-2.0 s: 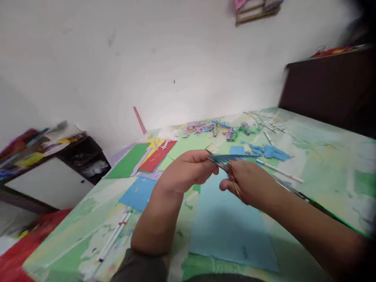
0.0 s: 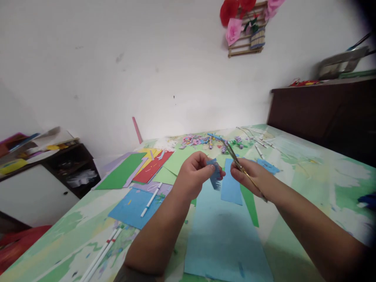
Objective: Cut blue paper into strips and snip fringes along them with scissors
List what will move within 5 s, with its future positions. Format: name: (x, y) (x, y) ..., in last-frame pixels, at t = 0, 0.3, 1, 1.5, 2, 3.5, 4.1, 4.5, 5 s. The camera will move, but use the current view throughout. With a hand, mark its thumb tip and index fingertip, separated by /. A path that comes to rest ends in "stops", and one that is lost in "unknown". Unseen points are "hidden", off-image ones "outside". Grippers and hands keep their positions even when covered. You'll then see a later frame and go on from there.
gold-handled scissors: (239, 165) (236, 169) (234, 173) (235, 175) (235, 175) (237, 175) stops
fringed blue paper strip: (216, 174) (214, 172) (218, 166) (218, 168) (216, 175) (219, 168) (219, 173) (217, 169) (220, 170)
left hand: (216, 166)/(208, 166) (218, 163)/(216, 164) (219, 168)/(220, 173) (221, 169)/(222, 173) (222, 173)/(220, 174) (223, 167)/(223, 174) (222, 172)/(221, 176) (220, 168)/(220, 170) (223, 168)/(225, 172)
right hand: (227, 170)/(236, 176) (226, 182)/(238, 180) (225, 189)/(240, 185) (225, 191)/(242, 186) (225, 195)/(246, 189) (229, 190)/(249, 188) (228, 196)/(250, 191) (232, 191)/(250, 185) (230, 194)/(251, 189)

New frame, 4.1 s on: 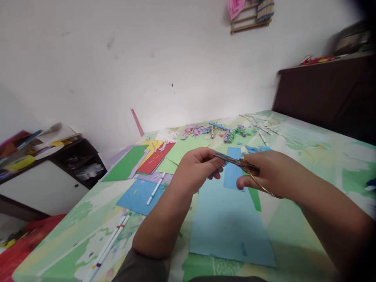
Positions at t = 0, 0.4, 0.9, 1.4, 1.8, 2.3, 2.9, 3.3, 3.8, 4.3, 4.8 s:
gold-handled scissors: (241, 163) (242, 160) (242, 162) (243, 161) (246, 163) (275, 134) (257, 160) (276, 143) (275, 152) (279, 161) (305, 160)
fringed blue paper strip: (221, 161) (220, 157) (222, 157) (222, 158) (222, 160) (218, 155) (240, 161) (258, 149) (256, 153) hidden hidden
long blue paper rectangle: (233, 170) (233, 170) (233, 170) (233, 170) (233, 170) (233, 170) (233, 170) (233, 170) (236, 170) (245, 166) (261, 160)
left hand: (224, 160)/(223, 163) (222, 155)/(222, 158) (226, 156)/(227, 159) (227, 157)/(227, 159) (227, 160)/(226, 163) (220, 147)/(220, 148) (241, 162)/(240, 159) (233, 150)/(231, 148) (240, 164)/(231, 161) unknown
right hand: (231, 183)/(254, 178) (235, 179)/(254, 172) (232, 181)/(254, 175) (232, 180)/(254, 174) (234, 183)/(257, 174) (301, 132)/(262, 156) (235, 169)/(242, 169) (260, 149)/(263, 150) (266, 155)/(270, 162) (266, 160)/(272, 168) (277, 157)/(276, 158)

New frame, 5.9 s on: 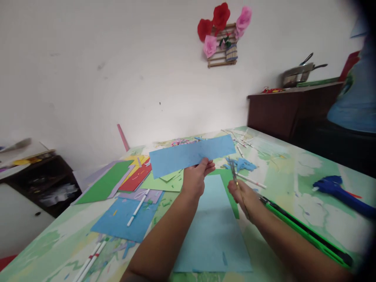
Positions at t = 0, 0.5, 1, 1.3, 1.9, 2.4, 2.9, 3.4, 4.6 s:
gold-handled scissors: (237, 183) (228, 194) (227, 195) (227, 195) (228, 194) (225, 195) (249, 172) (251, 177) (223, 195)
long blue paper rectangle: (193, 155) (206, 165) (205, 165) (204, 165) (207, 165) (196, 161) (201, 160) (213, 148) (215, 131)
left hand: (209, 158)/(210, 162) (220, 167)/(221, 176) (220, 167)/(222, 180) (221, 168)/(223, 180) (222, 169)/(223, 182) (213, 163)/(214, 173) (211, 168)/(210, 169) (217, 168)/(216, 170) (214, 168)/(215, 173)
right hand: (228, 179)/(232, 191) (222, 193)/(222, 201) (219, 195)/(221, 203) (217, 196)/(221, 205) (218, 196)/(223, 205) (218, 196)/(223, 205) (235, 177)/(237, 176) (232, 178)/(238, 179) (217, 195)/(218, 205)

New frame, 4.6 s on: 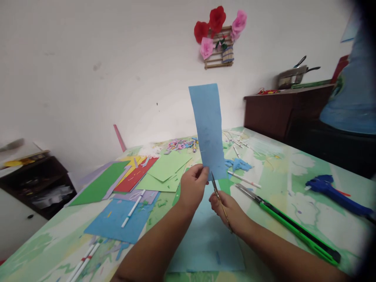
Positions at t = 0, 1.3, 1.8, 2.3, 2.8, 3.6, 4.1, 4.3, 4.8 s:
gold-handled scissors: (217, 195) (216, 196) (214, 198) (217, 193) (222, 197) (224, 200) stops
long blue paper rectangle: (209, 132) (207, 137) (202, 147) (206, 144) (214, 142) (222, 141) (223, 141) (225, 138) (219, 147)
left hand: (208, 168)/(209, 173) (210, 169)/(210, 175) (202, 161)/(202, 166) (207, 166)/(207, 176) (214, 171)/(210, 183) (217, 174)/(214, 185) (218, 175)/(214, 187) (217, 175)/(214, 186) (217, 174)/(211, 185)
right hand: (210, 196)/(213, 206) (207, 199)/(212, 207) (205, 202)/(210, 209) (209, 196)/(215, 207) (211, 194)/(212, 205) (211, 197)/(207, 197) (212, 195)/(208, 198) (214, 193)/(209, 199) (210, 195)/(218, 208)

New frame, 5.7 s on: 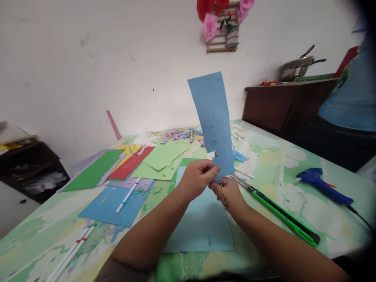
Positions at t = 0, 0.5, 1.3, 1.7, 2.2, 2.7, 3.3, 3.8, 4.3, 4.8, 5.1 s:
gold-handled scissors: (222, 186) (214, 174) (224, 176) (222, 175) (224, 176) stops
long blue paper rectangle: (214, 124) (222, 136) (211, 161) stops
small blue paper strip: (217, 170) (199, 163) (210, 171) (211, 172) (207, 183) (214, 173) stops
left hand: (217, 167)/(213, 176) (202, 155)/(204, 157) (214, 170)/(215, 180) (213, 174)/(213, 185) (216, 177)/(218, 182) (215, 175)/(218, 184) (216, 176)/(217, 187) (218, 177)/(216, 189) (216, 175)/(218, 183) (211, 174)/(217, 181) (214, 175)/(217, 184)
right hand: (206, 184)/(215, 193) (215, 168)/(209, 187) (213, 186)/(223, 180) (214, 191)/(223, 185) (216, 191)/(227, 183) (216, 192)/(226, 184) (215, 195)/(223, 185) (215, 191)/(226, 185) (217, 186)/(232, 185) (217, 187)/(230, 183) (217, 190)/(230, 186)

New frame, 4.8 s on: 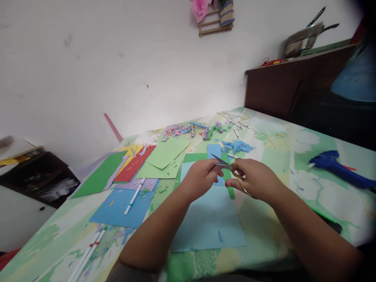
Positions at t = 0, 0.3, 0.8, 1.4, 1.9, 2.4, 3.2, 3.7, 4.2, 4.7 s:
gold-handled scissors: (232, 168) (232, 170) (232, 171) (231, 170) (231, 171) (231, 173) (228, 173) stops
left hand: (216, 169)/(223, 176) (219, 170)/(223, 180) (218, 170)/(222, 179) (218, 170)/(222, 176) (216, 171)/(220, 180) (219, 171)/(221, 182) (216, 174)/(221, 179) stops
right hand: (223, 182)/(237, 177) (224, 186)/(237, 180) (222, 185)/(238, 181) (221, 184)/(239, 180) (224, 186)/(236, 180) (224, 186)/(236, 183) (220, 185)/(231, 184) stops

